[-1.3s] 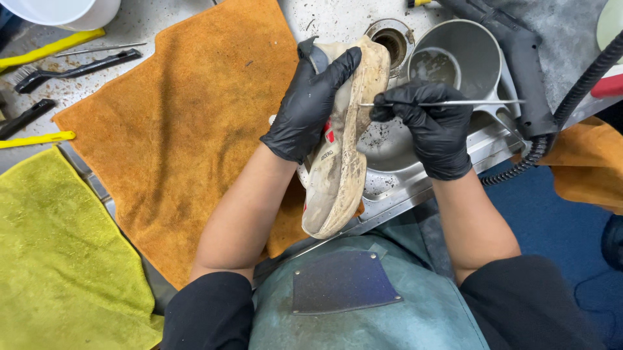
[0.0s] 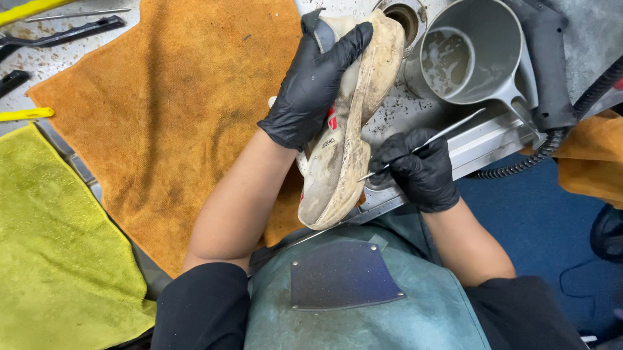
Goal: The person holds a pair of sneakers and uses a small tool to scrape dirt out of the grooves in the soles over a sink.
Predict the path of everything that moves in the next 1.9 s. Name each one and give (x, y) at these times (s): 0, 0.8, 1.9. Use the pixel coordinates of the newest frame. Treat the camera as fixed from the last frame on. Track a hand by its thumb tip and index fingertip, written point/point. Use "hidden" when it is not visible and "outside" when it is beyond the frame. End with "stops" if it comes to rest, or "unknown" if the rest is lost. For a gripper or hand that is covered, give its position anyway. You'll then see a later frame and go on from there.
thin metal scraping pick: (422, 145) (456, 119) (460, 186)
left hand: (364, 32)/(362, 5) (370, 35)/(350, 13) (370, 35)/(369, 33)
right hand: (402, 163)/(390, 154) (414, 148)/(407, 137) (404, 196)/(406, 187)

